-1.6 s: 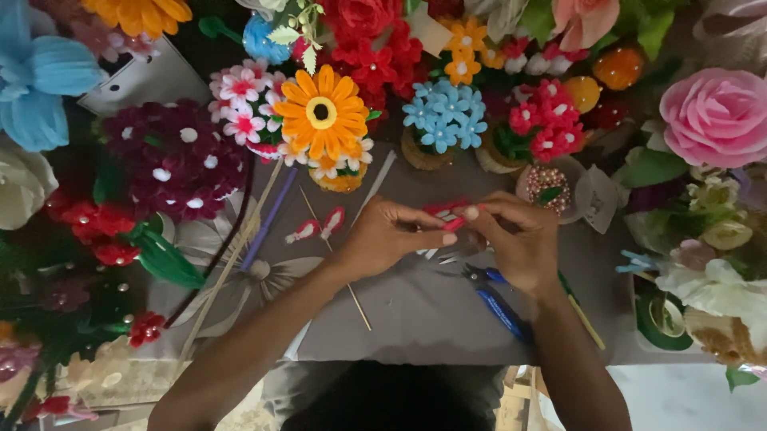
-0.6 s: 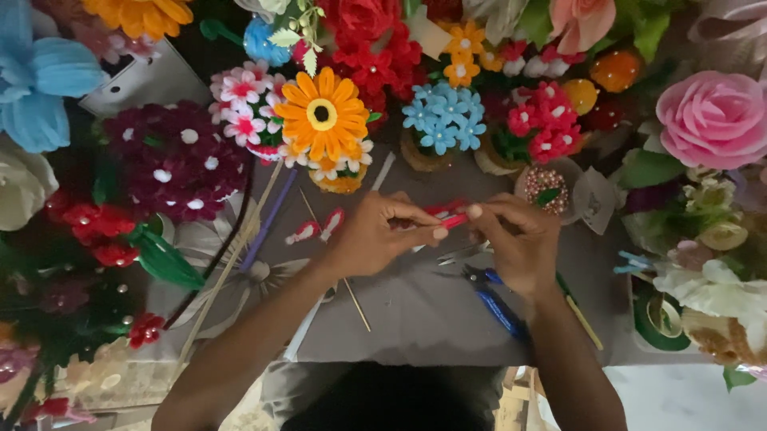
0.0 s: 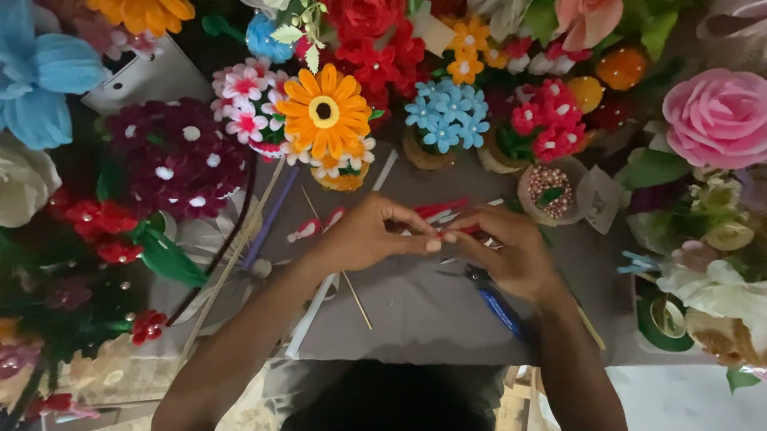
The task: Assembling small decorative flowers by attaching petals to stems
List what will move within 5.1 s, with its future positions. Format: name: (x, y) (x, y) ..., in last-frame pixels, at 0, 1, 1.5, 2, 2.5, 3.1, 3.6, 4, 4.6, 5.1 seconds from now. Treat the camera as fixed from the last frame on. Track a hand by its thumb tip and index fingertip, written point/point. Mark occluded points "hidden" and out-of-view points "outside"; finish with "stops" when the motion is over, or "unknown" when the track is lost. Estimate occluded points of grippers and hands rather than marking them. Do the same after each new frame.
red and white pipe-cleaner petal: (441, 235) (429, 238) (428, 237) (429, 242) (433, 236) (435, 237) (438, 237) (442, 231) (449, 217) (445, 223)
left hand: (440, 250)/(440, 242) (431, 242)/(429, 243) (428, 239)/(426, 244) (429, 241)/(431, 247) (430, 243)/(427, 245) (425, 239)/(428, 239) (431, 237)/(435, 240) (434, 235)/(438, 237) (437, 233)/(445, 231) (446, 235)/(447, 234)
right hand: (449, 236)/(448, 231) (444, 243)/(436, 235) (439, 242)/(434, 237) (448, 251)/(442, 243) (439, 229)/(432, 222) (445, 243)/(438, 228) (447, 245)/(449, 236) (450, 233)/(449, 231) (450, 220)/(448, 222) (450, 226)/(452, 225)

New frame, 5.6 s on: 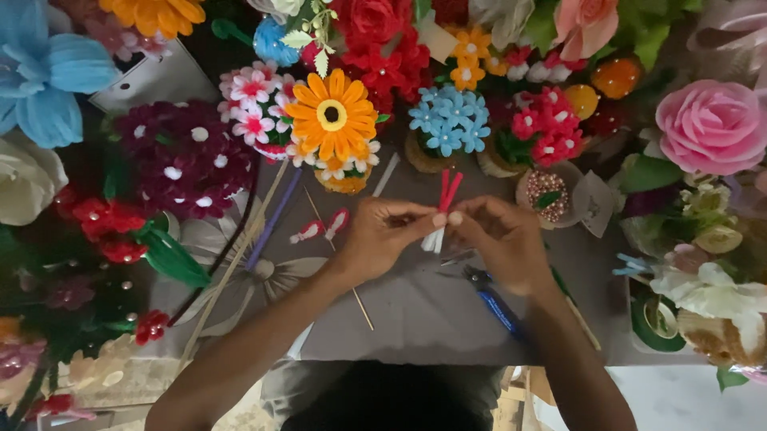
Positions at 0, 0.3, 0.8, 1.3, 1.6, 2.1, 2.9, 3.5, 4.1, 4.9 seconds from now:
right hand: (447, 214)/(450, 215) (425, 230)/(424, 234) (432, 237)/(431, 248) (424, 243)/(423, 237) (429, 235)/(422, 234) (430, 238)/(424, 244) (436, 235)/(436, 240) (435, 236)/(438, 239) (436, 234)/(438, 235) (440, 233)/(439, 237)

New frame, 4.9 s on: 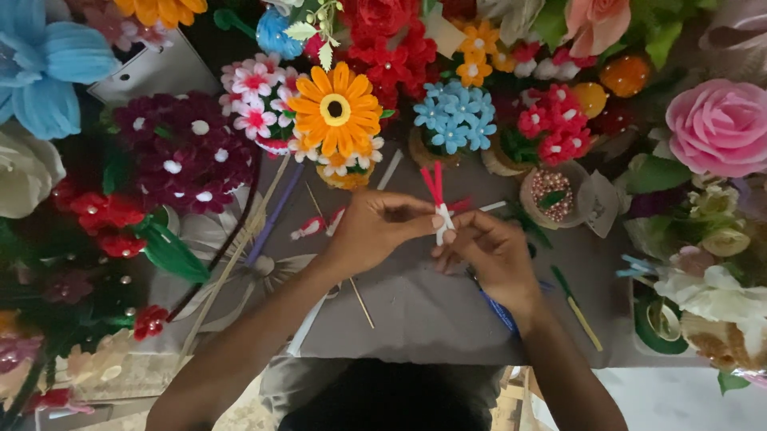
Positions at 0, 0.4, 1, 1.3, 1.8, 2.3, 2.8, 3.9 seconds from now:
red and white pipe-cleaner petal: (440, 207) (437, 206) (437, 210) (437, 208) (433, 205) (439, 207) (438, 215) (439, 225)
left hand: (442, 222)/(440, 210) (439, 219)/(437, 214) (439, 225)/(434, 214) (439, 224)/(433, 213) (437, 218)/(430, 213) (446, 217)/(446, 212) (437, 229)/(439, 221) (447, 238)/(450, 234)
right hand: (444, 231)/(442, 236) (445, 233)/(444, 236) (438, 237)/(442, 240) (442, 233)/(443, 236) (435, 231)/(434, 228) (437, 231)/(430, 233) (456, 214)/(470, 199) (453, 230)/(448, 225)

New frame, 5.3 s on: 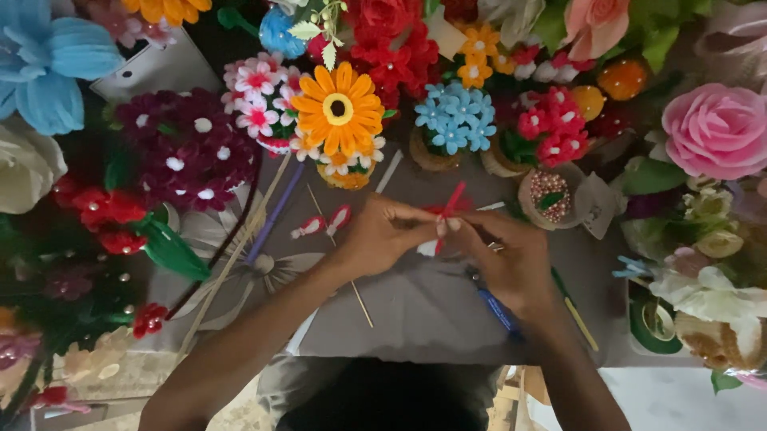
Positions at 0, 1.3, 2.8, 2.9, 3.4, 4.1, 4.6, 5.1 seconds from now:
red and white pipe-cleaner petal: (440, 225) (447, 222) (433, 223) (433, 221) (430, 234) (437, 217) (426, 201) (424, 201)
left hand: (440, 231)/(443, 223) (448, 233)/(452, 239) (447, 233)/(442, 238) (442, 229)/(435, 231) (446, 252)/(434, 248) (447, 233)/(443, 235) (442, 204)/(439, 212) (442, 200)/(437, 218)
right hand: (445, 222)/(443, 221) (465, 235)/(459, 228) (453, 235)/(450, 227) (451, 231)/(448, 223) (443, 254)/(440, 243) (430, 244)/(430, 250) (440, 240)/(438, 220) (440, 231)/(435, 223)

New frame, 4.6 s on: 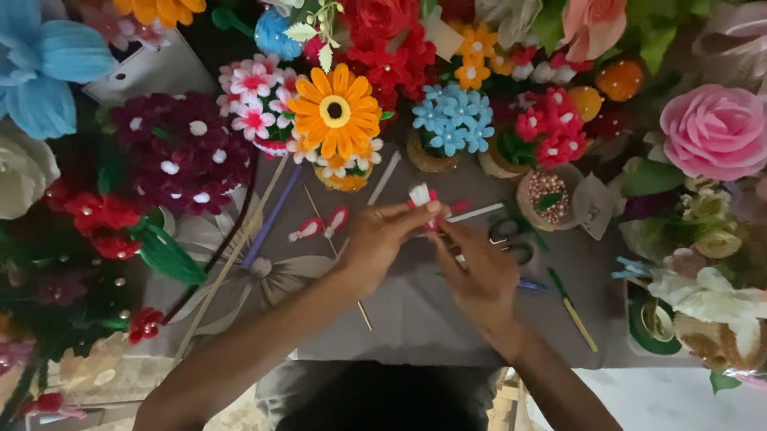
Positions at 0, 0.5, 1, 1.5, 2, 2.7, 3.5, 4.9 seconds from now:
red and white pipe-cleaner petal: (425, 201) (424, 201) (425, 201) (427, 208) (444, 252) (446, 237) (458, 253) (444, 235)
left hand: (442, 204)/(439, 212) (442, 200)/(438, 219) (441, 204)/(439, 213) (447, 215)/(444, 213) (441, 255)/(450, 255) (449, 254)/(455, 250) (454, 262)/(454, 266) (450, 239)/(448, 250)
right hand: (440, 240)/(438, 221) (440, 232)/(435, 223) (439, 235)/(436, 225) (447, 232)/(450, 233) (456, 251)/(456, 248) (461, 239)/(455, 219) (474, 261)/(466, 244) (452, 240)/(456, 223)

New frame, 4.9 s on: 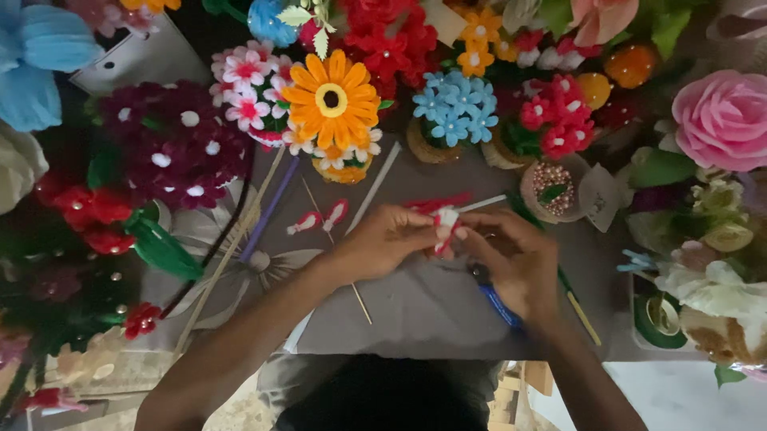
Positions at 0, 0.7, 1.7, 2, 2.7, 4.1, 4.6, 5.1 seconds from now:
red and white pipe-cleaner petal: (445, 229) (444, 261) (434, 249) (443, 231) (445, 237) (456, 223) stops
left hand: (451, 233)/(450, 245) (449, 273)/(420, 291) (437, 244)/(437, 254) (441, 250)/(445, 219) (435, 248)/(446, 236) (447, 231)/(452, 204) (443, 229)/(448, 215) (441, 221)/(444, 215)
right hand: (453, 234)/(458, 217) (441, 257)/(446, 226) (456, 254)/(444, 244) (469, 245)/(463, 231) (466, 253)/(458, 237) (476, 238)/(479, 225) stops

